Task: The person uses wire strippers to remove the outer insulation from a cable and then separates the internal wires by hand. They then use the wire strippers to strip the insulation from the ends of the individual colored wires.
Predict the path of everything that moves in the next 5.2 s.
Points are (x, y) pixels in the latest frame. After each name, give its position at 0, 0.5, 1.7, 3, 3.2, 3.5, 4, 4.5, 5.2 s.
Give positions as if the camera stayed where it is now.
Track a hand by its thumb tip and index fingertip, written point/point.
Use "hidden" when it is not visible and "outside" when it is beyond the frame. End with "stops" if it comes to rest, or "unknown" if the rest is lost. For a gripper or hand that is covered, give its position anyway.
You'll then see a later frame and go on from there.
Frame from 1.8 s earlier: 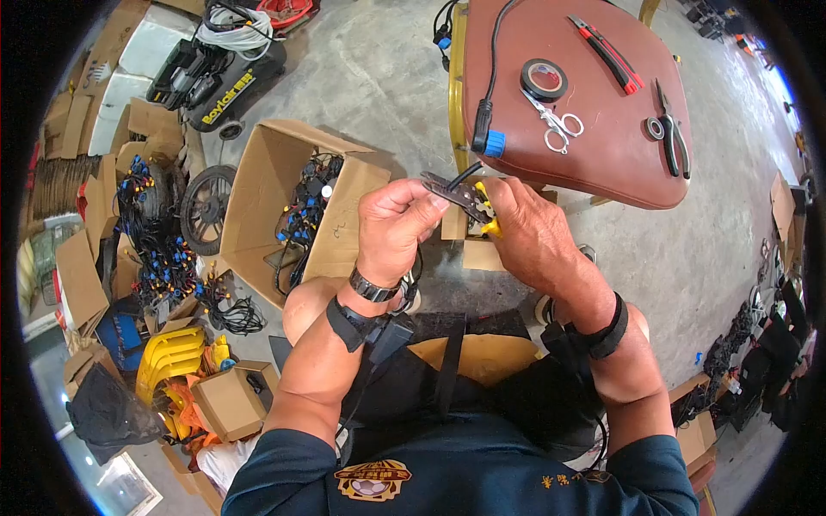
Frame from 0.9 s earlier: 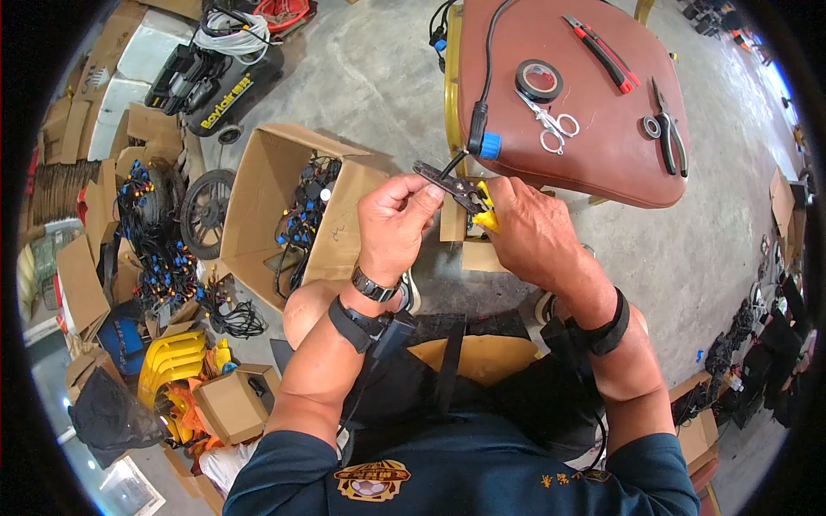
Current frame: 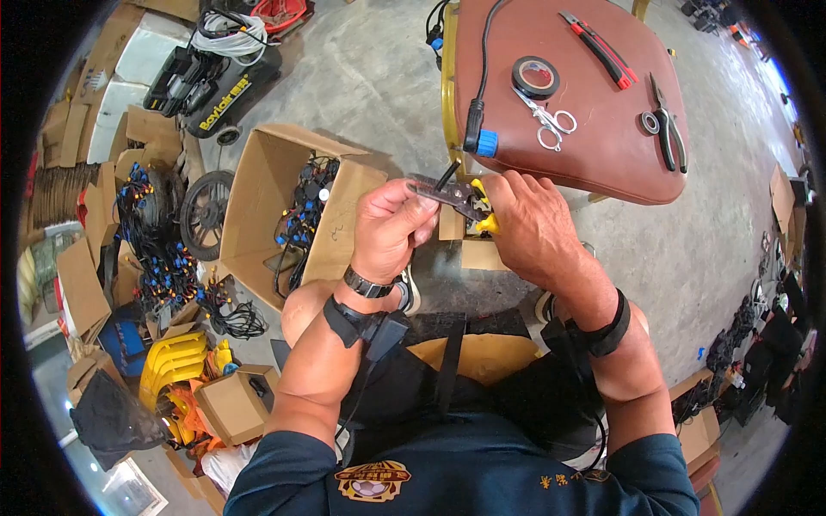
yellow-handled wire strippers: (470, 204) (471, 204) (474, 207) (497, 239) (490, 228) (471, 225) (412, 300) (402, 356) (407, 374)
black cable with yellow connector: (426, 204) (430, 207) (434, 217) (451, 225) (445, 214) (412, 203) (300, 248) (323, 304) (334, 332)
left hand: (427, 198)/(434, 196) (433, 200)/(436, 199) (436, 211)/(444, 204) (465, 229)/(462, 222) (452, 214)/(442, 206) (397, 174)/(398, 214) (246, 188)/(265, 187) (289, 254)/(300, 261) (294, 257)/(296, 263)
right hand: (503, 211)/(497, 193) (499, 211)/(491, 185) (503, 206)/(491, 182) (466, 240)/(465, 206) (462, 225)/(465, 193) (445, 232)/(447, 199) (405, 324)/(390, 298) (394, 380)/(388, 359) (401, 398)/(391, 373)

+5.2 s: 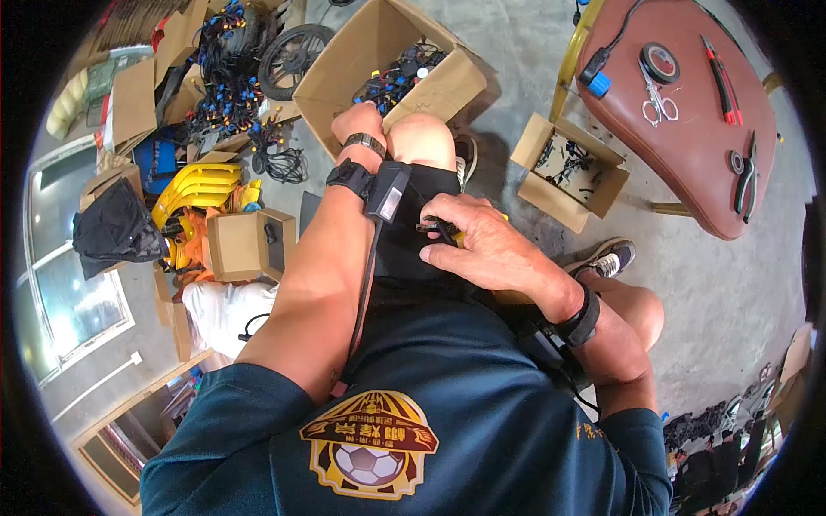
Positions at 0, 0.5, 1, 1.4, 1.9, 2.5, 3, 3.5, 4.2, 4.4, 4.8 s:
yellow-handled wire strippers: (448, 232) (517, 250) (566, 221) (578, 221) (582, 221) (585, 221) (581, 214) (584, 277) (536, 377) (537, 405) (664, 480)
black cable with yellow connector: (387, 181) (363, 139) (365, 143) (343, 142) (342, 141) (349, 139) (388, 93) (383, 30) (367, 97) (364, 115) (579, 235)
left hand: (374, 109)/(374, 116) (331, 118)/(339, 117) (313, 87)/(328, 90) (279, 83)/(300, 80) (275, 76)/(299, 70) (286, 70)/(312, 64) (341, 24)/(361, 25) outside (257, 13)/(277, 9) (259, 4)/outside (483, 67)/(492, 98)
right hand: (431, 253)/(433, 225) (496, 223)/(496, 221) (549, 158)/(555, 157) (560, 154)/(568, 161) (578, 142)/(580, 166) (568, 148)/(581, 168) (568, 146)/(558, 170) (591, 193)/(539, 230) (576, 261)/(570, 250) (572, 284)/(572, 248) (698, 370)/(709, 366)

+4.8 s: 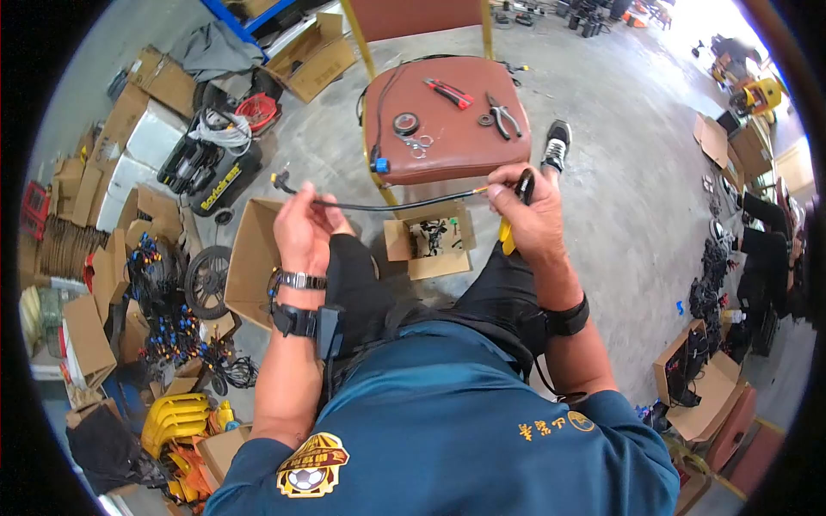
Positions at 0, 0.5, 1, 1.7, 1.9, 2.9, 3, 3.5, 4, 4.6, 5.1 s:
yellow-handled wire strippers: (514, 214) (444, 222) (491, 282) (451, 121) (443, 119) (452, 124) stops
black cable with yellow connector: (368, 208) (429, 273) (376, 238) (389, 225) (384, 216) (412, 230) (415, 228) (418, 229) (416, 227) stops
left hand: (306, 186)/(315, 196) (427, 251)/(436, 257) (375, 215)/(387, 215) (391, 209)/(405, 212) (384, 205)/(398, 208) (418, 231)/(421, 228) (420, 233)/(421, 229) (423, 235)/(423, 231) (421, 233)/(421, 229) (420, 228)/(420, 224) (412, 228)/(417, 225)
right hand: (491, 191)/(492, 182) (437, 236)/(430, 230) (476, 258)/(470, 259) (455, 133)/(456, 111) (449, 130)/(447, 112) (424, 222)/(426, 215) (425, 220)/(427, 215) (433, 219)/(433, 216) (432, 215)/(433, 213) (425, 220)/(428, 218) (432, 216)/(429, 210)

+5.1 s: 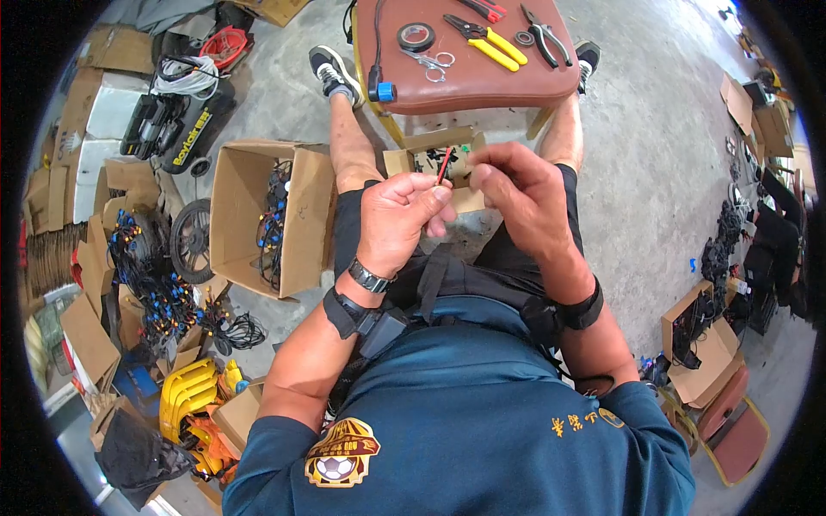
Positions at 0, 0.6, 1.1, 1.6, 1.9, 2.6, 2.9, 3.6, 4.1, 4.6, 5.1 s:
yellow-handled wire strippers: (487, 40) (487, 40) (487, 40) (487, 40) (487, 40) (487, 40) (487, 40) (479, 34) (494, 39) (503, 177) (489, 206)
black cable with yellow connector: (440, 183) (454, 195) (436, 195) (462, 206) (464, 211) (461, 210) (443, 191) (403, 156) (404, 143) (422, 164) (436, 181)
left hand: (443, 190)/(447, 185) (454, 202)/(460, 197) (438, 191)/(445, 186) (464, 212)/(466, 207) (466, 218)/(466, 214) (463, 220)/(460, 220) (445, 196)/(446, 188) (403, 160)/(415, 153) (403, 148)/(409, 135) (418, 169)/(422, 153) (435, 192)/(437, 173)
right hand: (477, 180)/(471, 169) (476, 185)/(471, 177) (472, 198)/(474, 195) (492, 191)/(481, 178) (483, 192)/(478, 188) (467, 177)/(463, 180) (468, 194)/(476, 209) (493, 59)/(496, 40) (508, 50)/(505, 53) (503, 214)/(499, 187) (494, 234)/(475, 219)

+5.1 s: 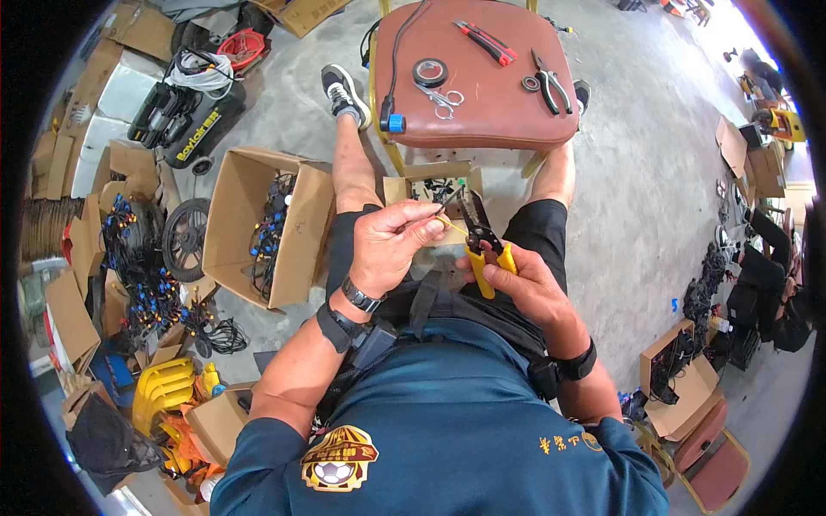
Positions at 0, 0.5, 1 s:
left hand: (435, 226)/(439, 209) (433, 231)/(433, 218) (433, 233)/(428, 227)
right hand: (485, 269)/(469, 254) (482, 269)/(471, 249) (477, 273)/(473, 230)

